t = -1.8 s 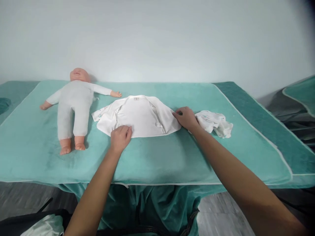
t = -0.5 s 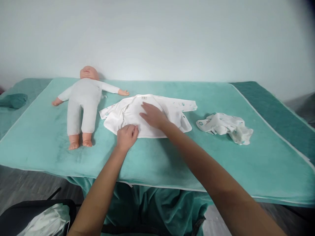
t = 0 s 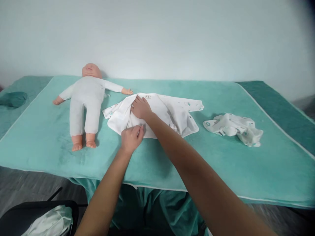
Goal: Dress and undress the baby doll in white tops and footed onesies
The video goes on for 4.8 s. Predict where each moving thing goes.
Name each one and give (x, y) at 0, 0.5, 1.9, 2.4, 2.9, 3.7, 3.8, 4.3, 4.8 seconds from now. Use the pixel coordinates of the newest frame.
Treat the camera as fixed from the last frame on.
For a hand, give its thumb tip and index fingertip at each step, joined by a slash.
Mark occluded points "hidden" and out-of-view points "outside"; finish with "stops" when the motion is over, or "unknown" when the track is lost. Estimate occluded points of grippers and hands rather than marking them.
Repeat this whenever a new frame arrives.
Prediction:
baby doll: (88, 100) (88, 100) (88, 100) (88, 101) (99, 102) (155, 118) (156, 118) (160, 118) (160, 119)
left hand: (141, 126)/(139, 133) (141, 126)/(139, 133) (129, 139)/(129, 149) (79, 106)/(77, 105) (89, 103)/(92, 100) (138, 111)/(140, 117) (137, 113)/(140, 115) (133, 103)/(132, 102) (127, 99)/(127, 100)
right hand: (131, 106)/(130, 100) (135, 99)/(131, 98) (147, 126)/(144, 116) (100, 81)/(105, 79) (92, 71)/(100, 75) (140, 84)/(141, 76) (124, 100)/(124, 96) (135, 90)/(136, 92) (138, 96)/(140, 97)

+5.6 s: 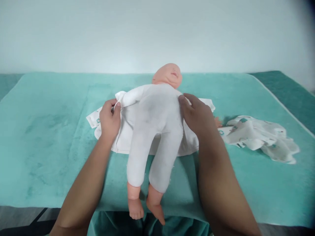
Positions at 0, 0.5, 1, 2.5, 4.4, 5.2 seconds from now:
white printed baby top: (150, 128) (148, 126) (149, 125) (150, 125) (164, 119) (145, 119)
baby doll: (157, 121) (158, 118) (146, 125) (145, 126) (131, 124) (141, 131)
left hand: (118, 103)/(119, 103) (117, 102)/(120, 103) (112, 100)/(115, 94) (134, 111)/(138, 106) (159, 98)/(162, 92) (123, 94)/(127, 90)
right hand: (179, 96)/(179, 97) (172, 100)/(182, 87) (160, 108)/(166, 92) (158, 106)/(165, 92) (216, 88)/(213, 100) (191, 131)/(173, 118)

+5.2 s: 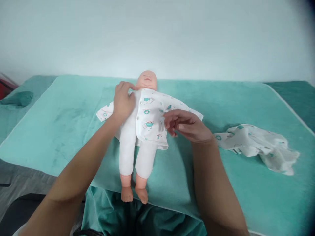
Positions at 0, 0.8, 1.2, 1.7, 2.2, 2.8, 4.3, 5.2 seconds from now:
white printed baby top: (147, 117) (136, 118) (142, 116) (146, 115) (148, 109) (147, 109) (134, 124) (134, 124)
baby doll: (140, 126) (140, 126) (140, 126) (144, 123) (146, 117) (143, 122) stops
white printed baby pants: (258, 146) (258, 146) (258, 146) (258, 146) (258, 146) (258, 146) (232, 148) (160, 165)
left hand: (131, 95)/(134, 92) (138, 98)/(138, 100) (141, 92)/(142, 87) (127, 104)/(127, 108) (131, 104)/(132, 101) (113, 110)/(114, 108) (125, 126)/(123, 135) (136, 168)/(139, 139)
right hand: (177, 126)/(165, 116) (159, 116)/(160, 120) (159, 116)/(160, 120) (164, 107)/(170, 119) (166, 104)/(167, 110) (182, 103)/(182, 113) (235, 143)/(235, 136) (163, 170)/(166, 148)

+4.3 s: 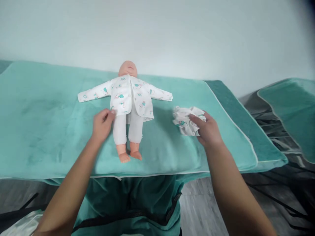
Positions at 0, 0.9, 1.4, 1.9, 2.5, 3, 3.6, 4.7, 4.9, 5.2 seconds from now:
white printed baby pants: (188, 121) (140, 141) (133, 147) (125, 145) (118, 134) (127, 136) hidden (127, 151) (138, 154) (129, 168)
left hand: (113, 111)/(111, 120) (128, 140)/(128, 116) (107, 119)/(104, 121) (114, 106)/(108, 113) (120, 112)/(117, 92) (136, 144)/(129, 124) (79, 132)/(97, 124) (129, 124)/(133, 120) (137, 154)/(140, 143) (126, 148)/(125, 141)
right hand: (189, 115)/(189, 112) (150, 128)/(151, 115) (167, 130)/(167, 125) (157, 128)/(157, 131) (119, 155)/(128, 134) (148, 124)/(142, 100) (146, 133)/(164, 141) (131, 136)/(128, 136) (141, 119)/(131, 120) (138, 161)/(133, 150)

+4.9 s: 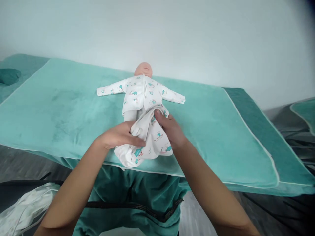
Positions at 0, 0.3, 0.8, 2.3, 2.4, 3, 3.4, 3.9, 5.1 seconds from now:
white printed baby pants: (146, 138) (136, 152) (140, 154) (141, 124) (140, 125) (138, 123) (137, 121) (135, 126) (134, 128)
left hand: (145, 140)/(148, 134) (135, 136)/(134, 131) (139, 141)/(141, 142) (146, 106)/(146, 103) (146, 109)/(145, 105) (135, 107)/(137, 103) (130, 108)/(130, 107) (130, 107)/(128, 107) (130, 105)/(126, 106)
right hand: (153, 110)/(142, 113) (145, 149)/(140, 141) (149, 145)/(147, 145) (156, 109)/(158, 113) (157, 112)/(157, 114) (138, 104)/(144, 105) (142, 108)/(142, 104) (129, 118)/(131, 111) (132, 123)/(128, 109)

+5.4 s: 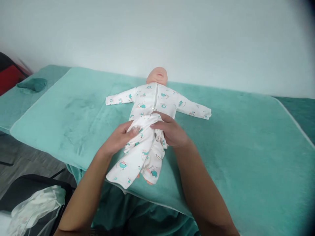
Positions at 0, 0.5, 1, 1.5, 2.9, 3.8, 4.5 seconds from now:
white printed baby pants: (141, 147) (140, 160) (144, 173) (143, 172) (137, 146) (140, 148) (146, 151)
left hand: (141, 129)/(143, 128) (132, 140)/(130, 144) (125, 169)/(124, 169) (124, 167)/(124, 161) (123, 124)/(117, 124) (114, 113)/(116, 118) (143, 116)/(143, 115)
right hand: (147, 125)/(148, 122) (140, 145)/(135, 139) (146, 147)/(141, 149) (142, 149)/(142, 148) (146, 131)/(143, 127) (142, 134)/(145, 134) (158, 116)/(160, 118)

